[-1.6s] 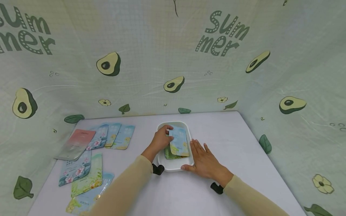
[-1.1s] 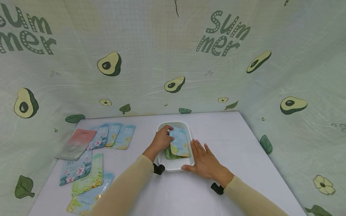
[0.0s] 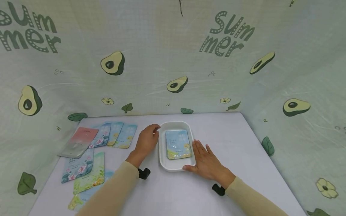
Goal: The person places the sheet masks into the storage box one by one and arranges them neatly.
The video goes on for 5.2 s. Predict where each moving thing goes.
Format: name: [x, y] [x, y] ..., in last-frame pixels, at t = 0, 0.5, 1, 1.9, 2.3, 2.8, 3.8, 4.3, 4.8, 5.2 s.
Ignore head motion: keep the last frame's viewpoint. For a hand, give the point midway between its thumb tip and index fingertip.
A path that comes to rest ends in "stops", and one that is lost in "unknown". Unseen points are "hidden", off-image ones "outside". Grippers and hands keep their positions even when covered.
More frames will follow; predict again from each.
pink and silver sheet mask: [79, 142] [79, 142] [80, 141] [99, 139] [113, 141] [132, 146] [134, 145] stops
left hand: [158, 131] [109, 137] [78, 147] [115, 147] [131, 152] [149, 158] [130, 142] [131, 144] [132, 144] [134, 140]

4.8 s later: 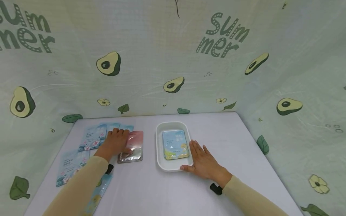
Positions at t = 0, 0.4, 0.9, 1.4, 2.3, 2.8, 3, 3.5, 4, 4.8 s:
pink and silver sheet mask: [131, 146] [132, 145] [132, 145] [132, 143] [152, 134] [170, 136] [174, 137] [178, 140] [177, 142] [176, 143]
left hand: [128, 145] [131, 140] [127, 141] [126, 140] [145, 132] [166, 134] [170, 135] [173, 138] [173, 138] [148, 130]

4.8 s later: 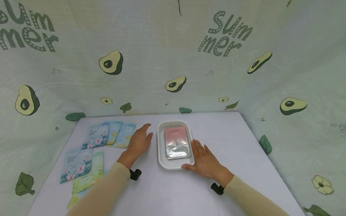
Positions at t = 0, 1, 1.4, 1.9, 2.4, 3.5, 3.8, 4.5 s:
blue sheet mask with pink lotus flowers: [96, 136] [99, 134] [117, 137] [132, 145] [132, 146] [131, 141] [130, 140] [131, 142]
left hand: [150, 129] [107, 141] [125, 143] [137, 155] [131, 143] [127, 139] [125, 139] [125, 137]

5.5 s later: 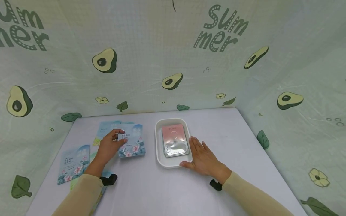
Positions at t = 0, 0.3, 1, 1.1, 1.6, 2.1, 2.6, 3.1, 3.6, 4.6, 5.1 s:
blue sheet mask with pink lotus flowers: [131, 140] [136, 136] [166, 135] [168, 135] [177, 136] [178, 137] [176, 139] stops
light blue sheet mask with yellow flowers: [106, 130] [106, 130] [106, 130] [106, 130] [106, 130] [106, 130] [106, 130] [106, 130] [106, 130] [110, 137] [127, 147]
left hand: [124, 136] [129, 132] [161, 131] [164, 132] [172, 132] [175, 133] [170, 133] [150, 129] [108, 136] [113, 147] [125, 154]

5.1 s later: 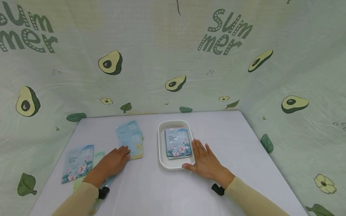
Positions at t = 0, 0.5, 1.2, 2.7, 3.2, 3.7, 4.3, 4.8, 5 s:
light blue sheet mask with yellow flowers: [131, 146] [131, 147] [130, 145] [128, 138] [138, 137] [155, 137] [173, 136] [177, 137] [178, 138]
left hand: [128, 155] [128, 143] [126, 142] [120, 133] [129, 132] [147, 131] [167, 130] [172, 131] [172, 132]

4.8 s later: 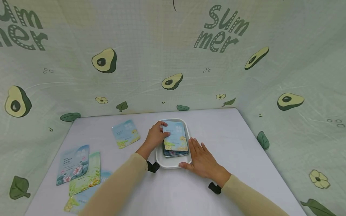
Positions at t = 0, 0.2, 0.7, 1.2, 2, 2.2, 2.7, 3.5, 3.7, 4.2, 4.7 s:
light blue sheet mask with yellow flowers: [126, 133] [126, 133] [126, 133] [126, 133] [125, 134] [127, 135] [130, 146] [129, 147] [128, 148] [127, 146] [126, 145]
left hand: [169, 130] [169, 130] [172, 132] [162, 127] [128, 137] [130, 139] [132, 152] [127, 143] [126, 145] [122, 141] [118, 139]

